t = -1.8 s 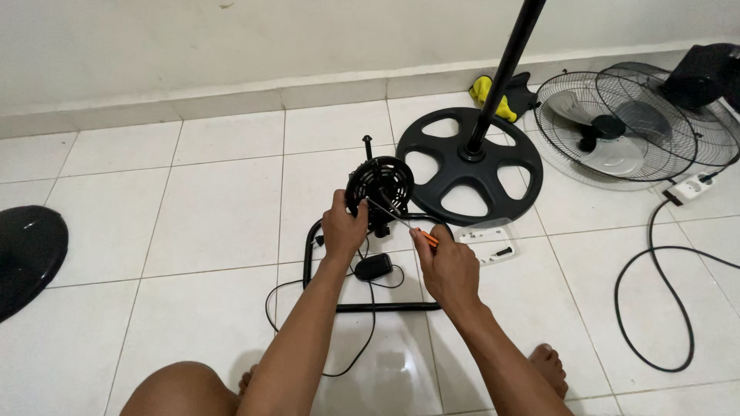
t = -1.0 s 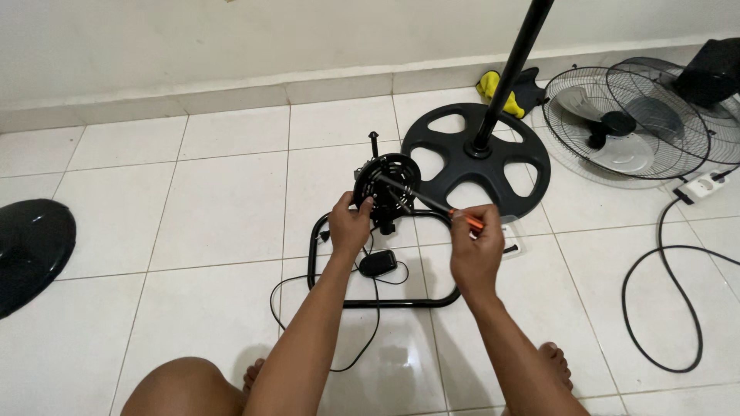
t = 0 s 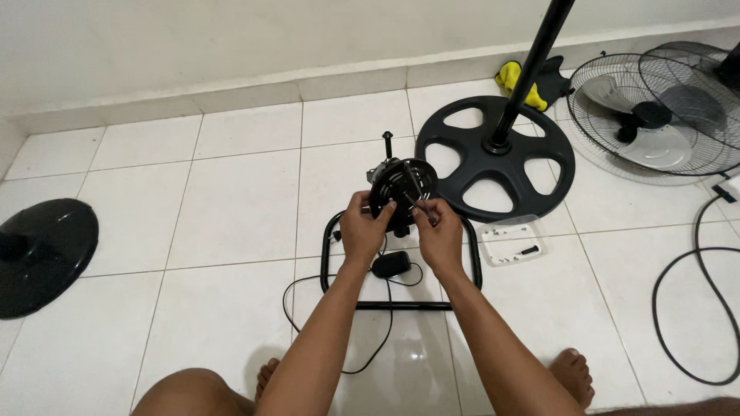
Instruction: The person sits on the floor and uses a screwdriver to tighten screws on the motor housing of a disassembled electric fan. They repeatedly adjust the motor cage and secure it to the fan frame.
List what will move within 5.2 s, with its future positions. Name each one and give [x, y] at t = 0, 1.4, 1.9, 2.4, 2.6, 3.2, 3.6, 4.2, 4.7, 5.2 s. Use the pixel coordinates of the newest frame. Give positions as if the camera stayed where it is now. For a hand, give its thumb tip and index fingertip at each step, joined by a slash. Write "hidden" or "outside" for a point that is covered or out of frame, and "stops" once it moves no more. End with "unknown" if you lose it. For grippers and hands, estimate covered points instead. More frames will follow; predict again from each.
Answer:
orange-handled screwdriver: [422, 200] [427, 203] [415, 214] [441, 236] [435, 236] stops
right hand: [416, 208]/[416, 206] [423, 215]/[418, 203] [421, 229]/[431, 209] [455, 257]/[453, 242] [453, 257]/[450, 242] [449, 253]/[449, 238] [440, 251]/[457, 241] [448, 246]/[461, 254] [445, 245]/[461, 244] [443, 246]/[457, 247]

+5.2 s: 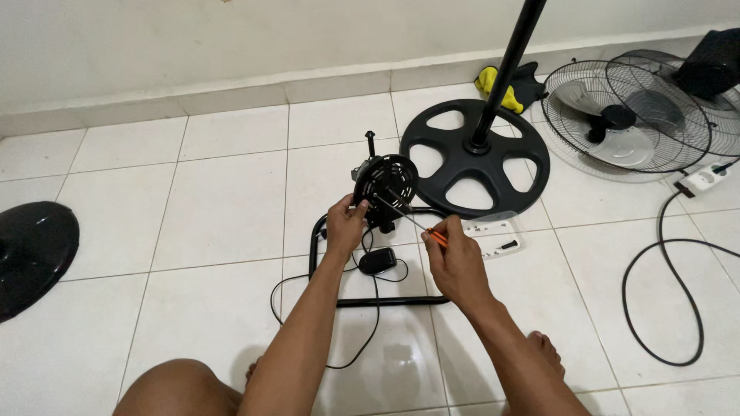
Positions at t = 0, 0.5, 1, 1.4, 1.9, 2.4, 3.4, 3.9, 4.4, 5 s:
orange-handled screwdriver: [414, 223] [412, 222] [404, 222] [398, 227] [394, 232] [406, 231] [409, 239] [408, 235] [408, 235] [419, 240]
left hand: [366, 202]/[367, 198] [369, 199]/[357, 184] [351, 172]/[356, 165] [351, 168]/[366, 161] [369, 174]/[362, 164] [377, 185]/[366, 164] [381, 197]/[371, 168] [374, 203]/[372, 171] [370, 204]/[371, 170] [372, 204]/[363, 172]
right hand: [424, 234]/[438, 235] [422, 236]/[435, 232] [413, 237]/[418, 226] [406, 243]/[408, 242] [397, 244]/[402, 236] [413, 242]/[416, 240] [422, 244]/[422, 237] [415, 242]/[419, 243] [416, 247]/[419, 252] [422, 234]/[406, 243]

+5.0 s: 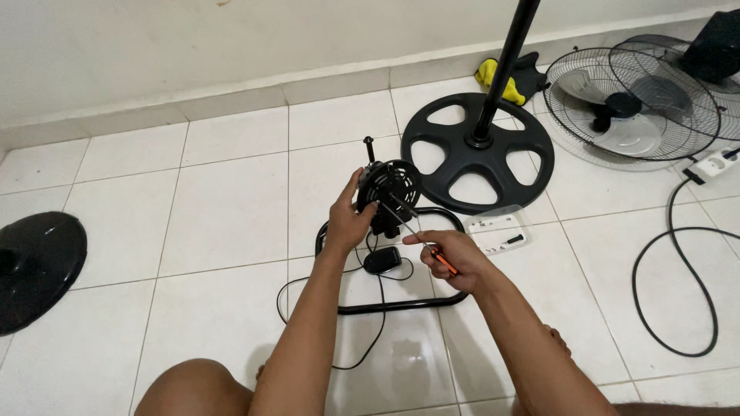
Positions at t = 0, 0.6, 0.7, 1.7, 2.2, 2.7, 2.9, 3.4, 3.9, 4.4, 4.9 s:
orange-handled screwdriver: [420, 239] [456, 209] [457, 209] [503, 202] [522, 219] [489, 227] [482, 231] [525, 196] [577, 120] [448, 182] [442, 149]
left hand: [371, 205]/[361, 172] [368, 201]/[365, 207] [369, 199]/[365, 205] [380, 162]/[372, 157] [474, 181]/[468, 174] [472, 182]/[468, 174] [471, 177]/[467, 172] [451, 165]/[446, 161] [408, 204]/[401, 192] [362, 204]/[351, 191] [357, 197]/[355, 189]
right hand: [423, 234]/[407, 243] [454, 208]/[446, 214] [452, 209]/[445, 214] [495, 219]/[489, 219] [511, 234]/[512, 235] [499, 244]/[500, 241] [489, 249]/[491, 243] [508, 210]/[513, 209] [547, 152]/[552, 148] [425, 208]/[425, 204] [426, 180]/[426, 177]

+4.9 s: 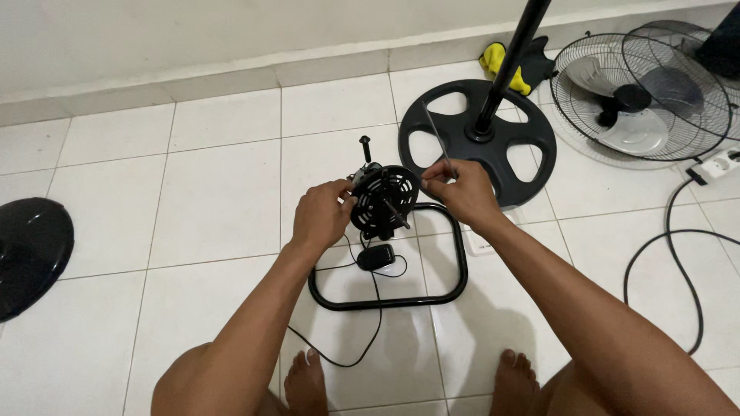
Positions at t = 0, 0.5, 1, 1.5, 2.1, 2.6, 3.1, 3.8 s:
orange-handled screwdriver: [445, 153] [462, 152] [465, 161] [614, 133] [624, 170] [609, 165] [603, 174] [567, 207]
clear plastic container of screws: [483, 237] [483, 237] [483, 237] [483, 237] [487, 226] [497, 229] [523, 193] [460, 211]
left hand: [354, 199]/[352, 190] [349, 200]/[346, 195] [347, 198]/[345, 193] [390, 187]/[386, 181] [477, 227]/[464, 234] [477, 232]/[473, 236] [494, 203]/[482, 206] [395, 250]/[392, 246]
right hand: [427, 184]/[427, 181] [439, 177]/[441, 176] [443, 186]/[445, 184] [566, 160]/[568, 158] [589, 190]/[587, 189] [578, 188]/[575, 185] [584, 200]/[581, 192] [540, 224]/[526, 205]

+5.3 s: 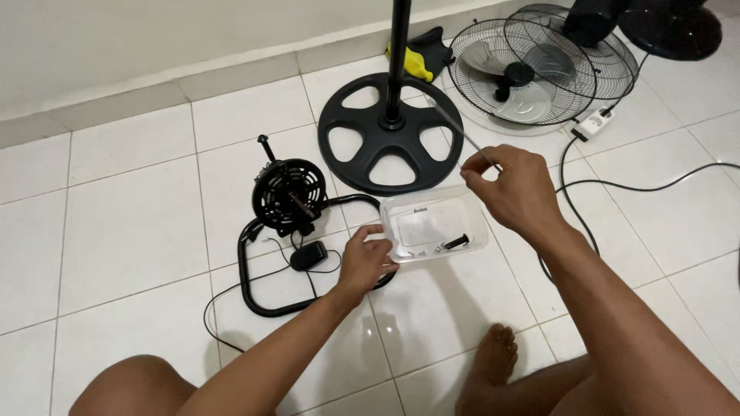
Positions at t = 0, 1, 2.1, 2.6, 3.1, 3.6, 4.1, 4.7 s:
orange-handled screwdriver: [482, 151] [425, 144] [321, 190] [337, 181] [318, 173] [312, 168] [306, 168] [304, 162]
clear plastic container of screws: [434, 224] [420, 214] stops
left hand: [392, 242]/[388, 230] [374, 227]/[374, 223] [280, 198]/[287, 188] [310, 202]/[319, 196] [257, 187]/[257, 178] [255, 191]/[257, 176] [259, 190]/[261, 182] [254, 181]/[253, 169]
right hand: [466, 178]/[467, 171] [418, 174]/[420, 171] [314, 212]/[317, 204] [320, 205]/[320, 204] [303, 190]/[305, 191] [299, 185]/[300, 185] [293, 185]/[294, 186] [291, 179]/[297, 183]

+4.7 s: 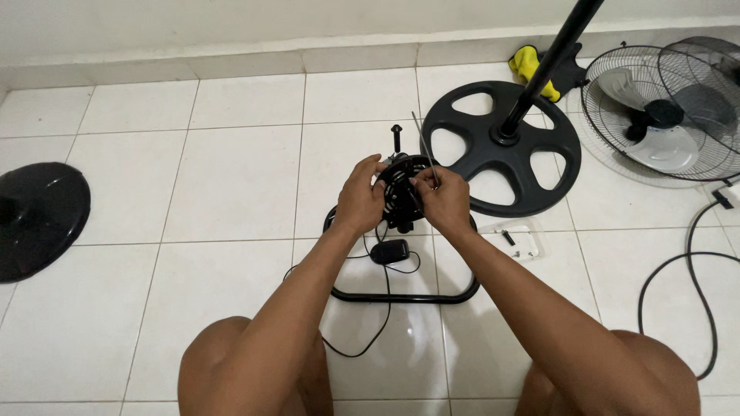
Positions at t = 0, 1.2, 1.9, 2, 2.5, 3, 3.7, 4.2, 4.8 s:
orange-handled screwdriver: [431, 165] [412, 173] [411, 174] [411, 174] [410, 176] [410, 177] [462, 189] [467, 229] [457, 222]
left hand: [383, 175]/[388, 163] [382, 182]/[385, 170] [385, 183]/[386, 170] [384, 184]/[386, 170] [383, 184]/[385, 171] [384, 183]/[386, 170] [390, 187]/[384, 167] [410, 187]/[396, 168] [402, 185]/[392, 175]
right hand: [415, 180]/[418, 184] [412, 178]/[418, 188] [408, 182]/[419, 182] [408, 185]/[419, 184] [410, 181]/[419, 182] [410, 182]/[418, 188] [477, 205]/[472, 194] [478, 249]/[478, 234] [466, 242]/[465, 225]

